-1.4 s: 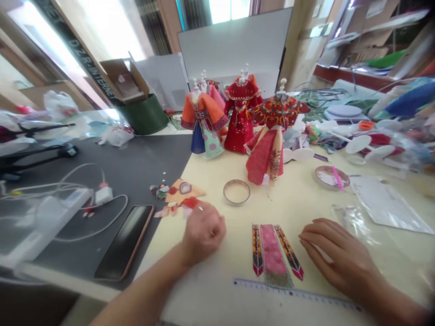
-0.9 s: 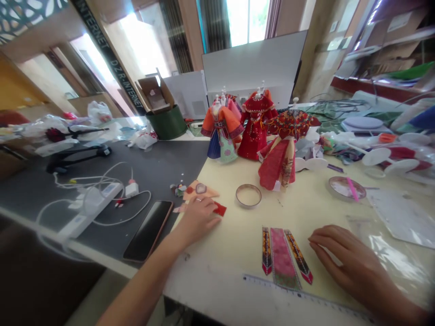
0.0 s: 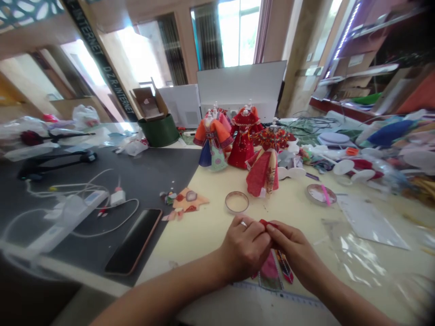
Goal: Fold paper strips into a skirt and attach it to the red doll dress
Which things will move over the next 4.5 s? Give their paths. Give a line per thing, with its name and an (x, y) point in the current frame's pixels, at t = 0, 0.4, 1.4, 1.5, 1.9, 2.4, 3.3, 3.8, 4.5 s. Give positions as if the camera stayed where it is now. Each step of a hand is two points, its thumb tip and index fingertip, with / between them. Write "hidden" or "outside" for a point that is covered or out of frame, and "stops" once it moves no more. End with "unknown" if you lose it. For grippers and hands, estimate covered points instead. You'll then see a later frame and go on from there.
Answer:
red waistband strip: (264, 224) (270, 237) (267, 232) (266, 233) (266, 240) (265, 234) (262, 235) (261, 236) (261, 232)
left hand: (270, 242)/(270, 244) (264, 232)/(269, 216) (262, 229)/(254, 236) (262, 231)/(254, 236) (262, 237)/(259, 241) (251, 228)/(249, 232) (251, 230)/(249, 235) (249, 227)/(248, 234) (247, 224)/(243, 233)
right hand: (264, 226)/(260, 233) (272, 233)/(270, 240) (273, 228)/(277, 237) (272, 230)/(276, 235) (279, 232)/(283, 245) (282, 227)/(283, 233) (280, 228)/(277, 226) (280, 231)/(277, 232) (279, 224)/(279, 225)

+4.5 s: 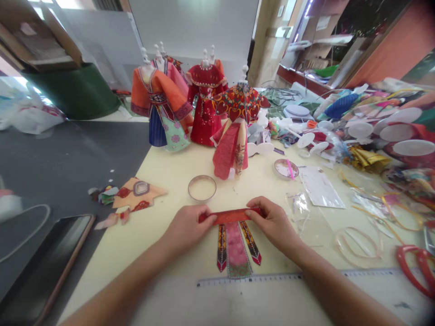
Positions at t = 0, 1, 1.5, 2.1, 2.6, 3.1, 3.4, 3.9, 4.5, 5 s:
left hand: (215, 215)/(210, 225) (214, 218)/(208, 228) (214, 219)/(208, 228) (214, 219)/(207, 228) (214, 219)/(208, 227) (214, 219)/(209, 225) (212, 219)/(210, 218) (239, 247)/(243, 227) (243, 262)/(245, 231) (233, 246)/(239, 234)
right hand: (249, 210)/(249, 210) (248, 213)/(246, 212) (248, 213)/(246, 212) (248, 214)/(246, 213) (248, 215)/(246, 213) (248, 215)/(246, 211) (248, 214)/(245, 208) (249, 214)/(245, 207) (256, 213)/(251, 202) (245, 231)/(238, 231)

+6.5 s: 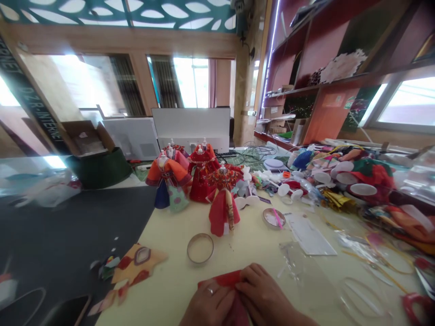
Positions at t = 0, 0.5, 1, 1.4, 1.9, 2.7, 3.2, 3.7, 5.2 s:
red waistband strip: (227, 279) (227, 278) (228, 278) (228, 283) (228, 281) (230, 281) (233, 277) (233, 272) (222, 195)
pink skirt panel with patterned side strips: (237, 313) (237, 313) (237, 313) (237, 313) (237, 313) (237, 313) (240, 319) (237, 306) (220, 209)

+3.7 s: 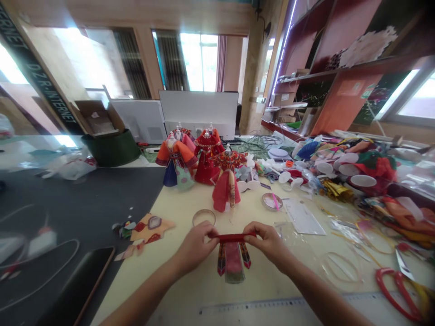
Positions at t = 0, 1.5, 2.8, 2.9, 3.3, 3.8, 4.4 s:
red waistband strip: (231, 237) (226, 176) (227, 168) stops
pink skirt panel with patterned side strips: (233, 259) (224, 188) (225, 181) (226, 181) (229, 182) stops
left hand: (219, 237)/(219, 241) (216, 174)/(215, 176) (217, 166)/(216, 167) (218, 167)/(217, 167) (220, 170)/(219, 171) (221, 167)/(218, 167) (225, 166)/(223, 164)
right hand: (244, 235)/(245, 238) (236, 173)/(237, 175) (238, 166)/(239, 166) (238, 166)/(239, 166) (240, 166)/(241, 167) (237, 163)/(239, 166) (233, 166)/(234, 168)

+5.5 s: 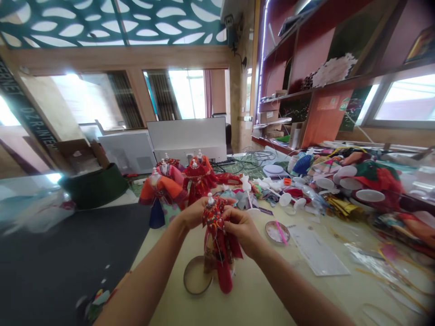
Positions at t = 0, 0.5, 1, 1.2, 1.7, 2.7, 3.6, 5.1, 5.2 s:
red doll dress with embroidered cape on mannequin: (218, 238) (221, 238) (220, 242) (221, 249) (220, 254) (224, 252) (224, 253) (221, 258) (222, 258)
left hand: (223, 217)/(228, 201) (227, 211)/(229, 202) (215, 233)/(212, 218) (220, 234)/(215, 219) (220, 234)/(216, 224) (224, 235)/(220, 225) (226, 234)/(223, 228) stops
right hand: (218, 223)/(223, 225) (223, 222)/(228, 225) (223, 227)/(224, 229) (224, 232)/(224, 234) (228, 240)/(228, 232) (239, 239)/(239, 238) (238, 245)/(235, 248) (239, 249)/(230, 248) (240, 248)/(230, 247)

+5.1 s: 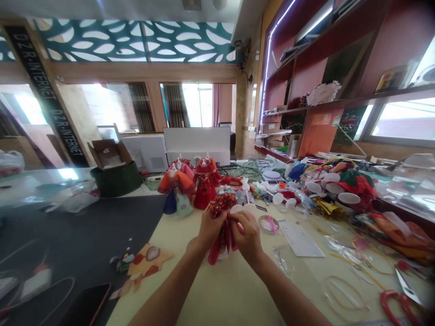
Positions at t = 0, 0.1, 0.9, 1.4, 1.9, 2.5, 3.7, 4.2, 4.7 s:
left hand: (226, 211)/(226, 209) (226, 210)/(226, 209) (227, 209)/(227, 207) (225, 208)/(227, 209) (233, 219)/(231, 213) (225, 213)/(225, 206) unknown
right hand: (235, 219)/(228, 219) (235, 219)/(229, 219) (233, 216)/(228, 215) (232, 216)/(226, 214) (238, 221)/(229, 211) (238, 216)/(232, 209) (320, 244)/(324, 248) (353, 295)/(355, 303) (347, 287)/(352, 293)

